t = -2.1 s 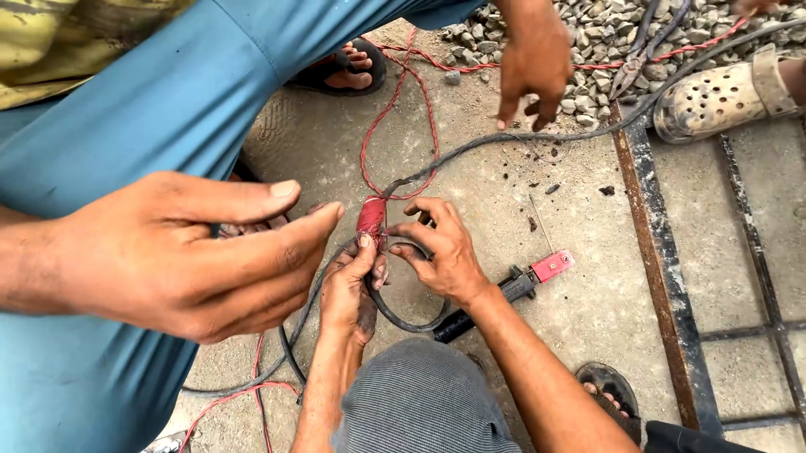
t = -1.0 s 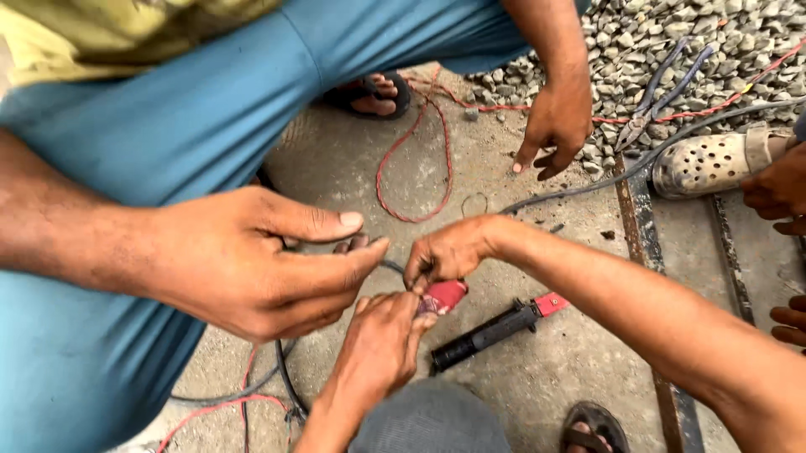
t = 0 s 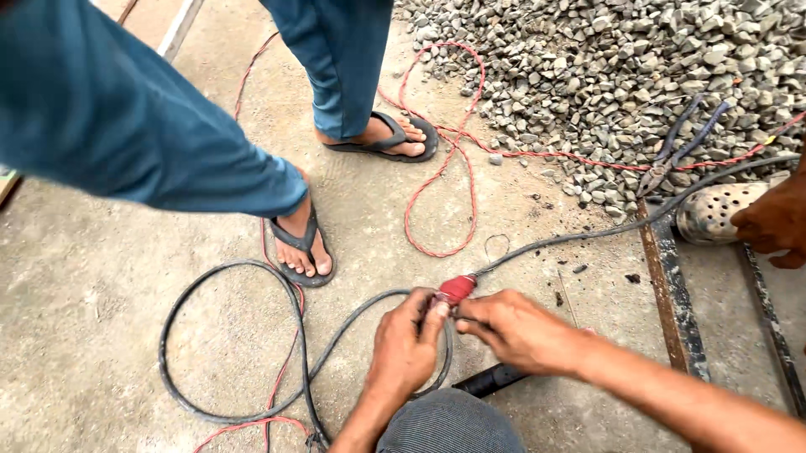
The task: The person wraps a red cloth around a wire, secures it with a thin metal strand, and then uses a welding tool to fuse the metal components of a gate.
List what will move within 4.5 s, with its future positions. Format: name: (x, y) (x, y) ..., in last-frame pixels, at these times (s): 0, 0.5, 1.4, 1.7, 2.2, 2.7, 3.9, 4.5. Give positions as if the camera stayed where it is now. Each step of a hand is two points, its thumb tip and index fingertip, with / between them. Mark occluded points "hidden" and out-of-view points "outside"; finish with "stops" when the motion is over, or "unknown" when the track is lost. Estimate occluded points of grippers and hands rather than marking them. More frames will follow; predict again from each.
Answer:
black cable with red cloth-wrapped joint: (455, 289) (479, 320) (399, 316) (405, 346) (364, 364) (385, 280) (443, 324) (410, 285)
thin metal wire strand: (453, 312) (456, 307) (476, 211) (511, 159) (391, 298) (390, 254) (432, 323) (442, 254)
left hand: (440, 300)/(440, 300) (451, 332)/(449, 316) (379, 322)/(393, 305) (368, 344)/(380, 325) (347, 357)/(358, 339) (368, 295)/(377, 290) (431, 341)/(425, 329) (415, 297)/(403, 290)
right hand: (458, 323)/(467, 323) (450, 280)/(467, 251) (508, 185)/(542, 172) (477, 134)/(493, 114) (528, 54)/(556, 35) (452, 331)/(439, 303) (437, 322)/(438, 320) (460, 285)/(456, 271)

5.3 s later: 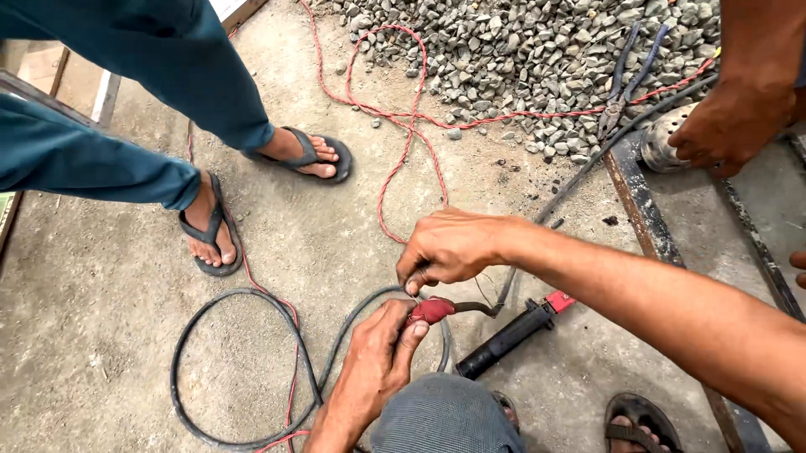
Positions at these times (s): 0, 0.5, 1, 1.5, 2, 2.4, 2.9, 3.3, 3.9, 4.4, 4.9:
black cable with red cloth-wrapped joint: (432, 310) (432, 320) (377, 275) (405, 301) (406, 305) (354, 265) (369, 285) (389, 306) (346, 270) (358, 276) (402, 307)
thin metal wire strand: (421, 297) (477, 305) (394, 290) (406, 284) (488, 311) (375, 274) (388, 288) (424, 298) (366, 287) (370, 283) (417, 297)
left hand: (420, 323)/(415, 313) (423, 325)/(423, 303) (369, 276)/(367, 271) (399, 313)/(393, 296) (412, 321)/(414, 295) (364, 273)/(358, 261) (374, 290)/(369, 272) (398, 312)/(395, 291) (355, 276)/(351, 264) (369, 282)/(354, 265) (406, 325)/(387, 307)
right hand: (413, 290)/(413, 286) (438, 337)/(441, 345) (384, 317)/(391, 292) (407, 268)/(408, 260) (423, 321)/(430, 316) (408, 273)/(409, 253) (417, 288)/(423, 280) (394, 302)/(393, 300) (399, 276)/(400, 254) (395, 275)/(384, 269) (394, 324)/(391, 315)

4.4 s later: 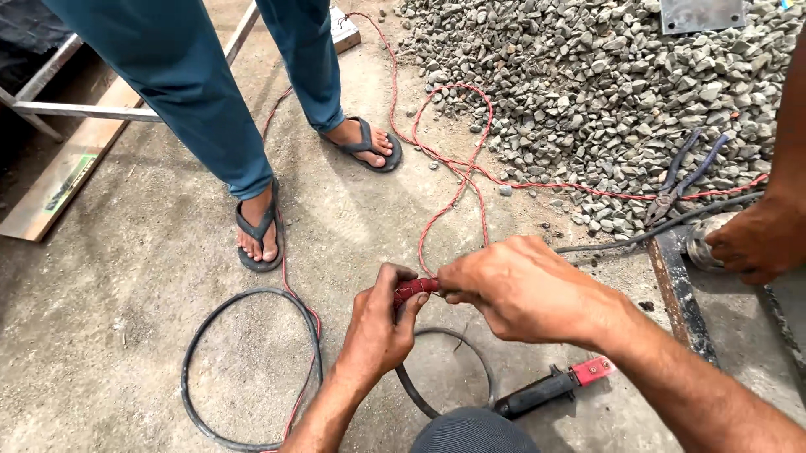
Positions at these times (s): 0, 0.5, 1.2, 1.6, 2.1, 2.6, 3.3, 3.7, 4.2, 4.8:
black cable with red cloth-wrapped joint: (414, 288) (456, 323) (423, 281) (457, 304) (454, 336) (471, 328) (437, 287) (432, 283) (438, 290) (485, 321)
thin metal wire strand: (436, 292) (457, 323) (431, 289) (455, 295) (445, 329) (464, 326) (466, 319) (431, 317) (438, 321) (466, 313)
left hand: (423, 296)/(412, 277) (456, 341)/(443, 319) (431, 285)/(422, 277) (443, 306)/(451, 296) (470, 349)/(438, 333) (483, 352)/(462, 325) (444, 292)/(423, 295) (436, 292)/(419, 291) (444, 293)/(427, 292) (460, 333)/(456, 323)
right hand: (461, 289)/(451, 282) (430, 344)/(428, 336) (432, 327)/(437, 302) (456, 293)/(455, 284) (438, 331)/(448, 336) (453, 327)/(465, 332) (470, 308)/(473, 292) (444, 354)/(450, 343) (442, 345)/(441, 342) (459, 299)/(469, 315)

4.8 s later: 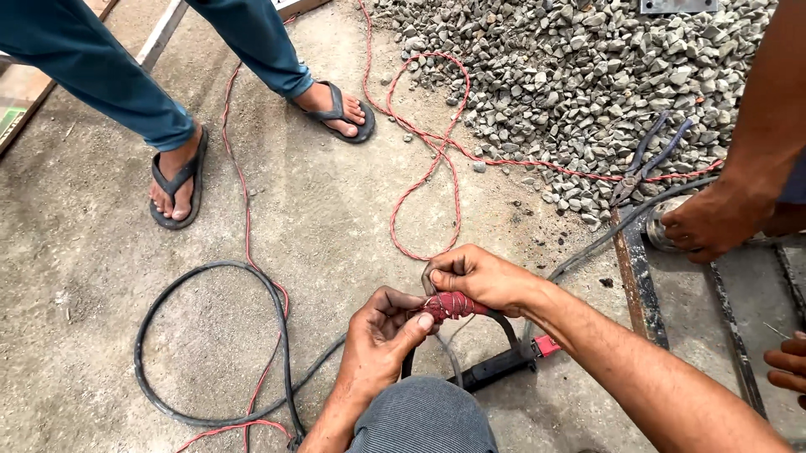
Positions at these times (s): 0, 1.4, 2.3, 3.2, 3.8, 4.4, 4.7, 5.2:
black cable with red cloth-wrapped joint: (453, 305) (453, 312) (453, 315) (403, 276) (437, 299) (419, 316) (403, 277) (406, 294)
thin metal wire strand: (435, 296) (445, 310) (427, 297) (406, 295) (420, 294) (412, 308) (375, 297) (390, 295)
left hand: (427, 316)/(423, 306) (440, 319)/(431, 308) (431, 324)/(429, 314) (389, 282)/(382, 277) (413, 318)/(410, 311) (401, 318)/(394, 311) (378, 281)/(373, 286) (389, 302)/(388, 303)
right hand: (428, 281)/(437, 298) (427, 335)/(426, 321) (436, 281)/(429, 275) (411, 315)/(413, 298) (420, 285)/(424, 278) (399, 311)/(397, 308) (394, 328)/(397, 305) (410, 294)/(400, 291)

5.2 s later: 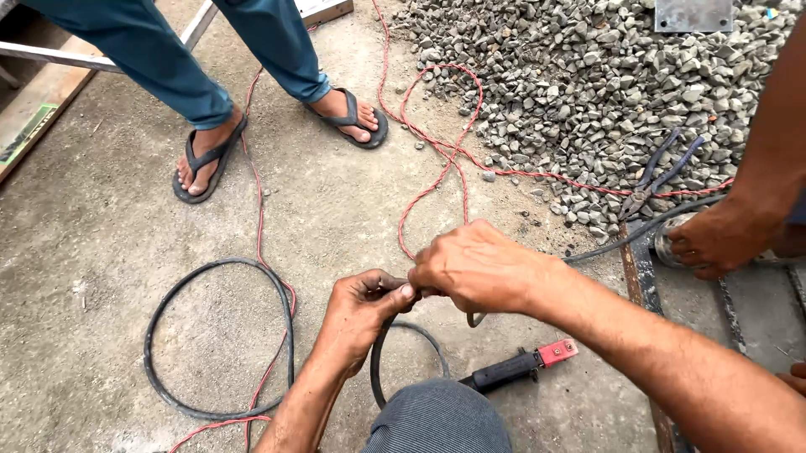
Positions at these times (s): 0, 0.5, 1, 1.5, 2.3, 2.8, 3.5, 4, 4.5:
black cable with red cloth-wrapped joint: (432, 291) (445, 302) (416, 275) (393, 285) (357, 312) (343, 324) (346, 318) (429, 277) (424, 276)
thin metal wire strand: (418, 289) (432, 304) (400, 279) (386, 289) (352, 310) (339, 324) (384, 289) (414, 266) (397, 261)
left hand: (416, 297)/(415, 299) (431, 320)/(420, 318) (393, 285)/(387, 287) (376, 293)/(371, 294) (356, 316)/(354, 315) (345, 340)/(338, 333) (344, 322)/(345, 323) (414, 266)/(410, 265) (400, 272)/(391, 261)
right hand: (438, 289)/(428, 286) (422, 306)/(416, 299) (417, 315)/(418, 296) (397, 318)/(403, 307) (369, 313)/(355, 312) (351, 327)/(347, 321) (350, 322)/(344, 315) (412, 257)/(419, 257) (402, 272)/(392, 252)

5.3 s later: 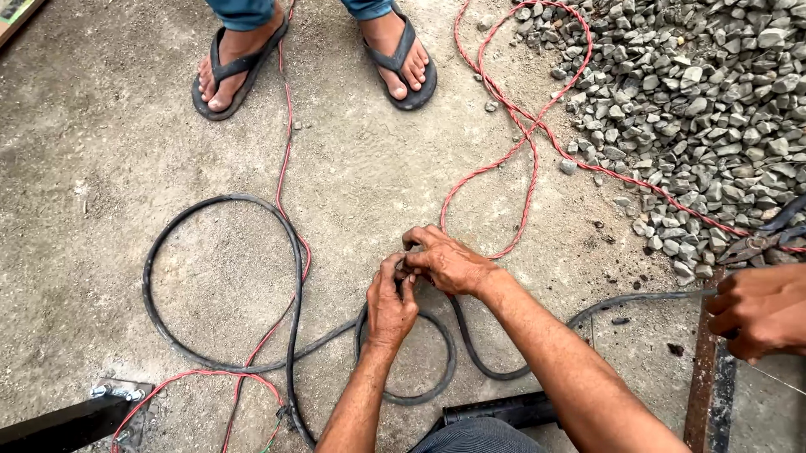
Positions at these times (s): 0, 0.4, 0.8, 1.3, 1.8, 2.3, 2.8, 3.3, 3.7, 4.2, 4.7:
black cable with red cloth-wrapped joint: (422, 271) (426, 274) (429, 276) (421, 274) (413, 274) (405, 282) (407, 287) (425, 278) (407, 297) (400, 296) (395, 307)
thin metal wire strand: (408, 262) (413, 267) (412, 270) (412, 270) (413, 273) (401, 280) (406, 280) (428, 269) (407, 294) (400, 295) hidden
left hand: (409, 277)/(403, 253) (410, 276)/(390, 248) (409, 279)/(391, 248) (409, 276)/(392, 251) (402, 285)/(399, 261) (391, 296)/(389, 293) (397, 306)/(395, 300) (400, 328)/(399, 325) (405, 312)/(395, 307) (398, 310)/(389, 310) (390, 304)/(392, 306)
right hand: (419, 274)/(410, 269) (419, 275)/(415, 262) (418, 275)/(414, 266) (416, 275)/(414, 264) (426, 261)/(426, 257) (404, 278)/(409, 275) (406, 265)/(407, 270) (425, 257)/(423, 261) (411, 285)/(415, 288) (407, 289)/(410, 288) (408, 313)/(398, 305)

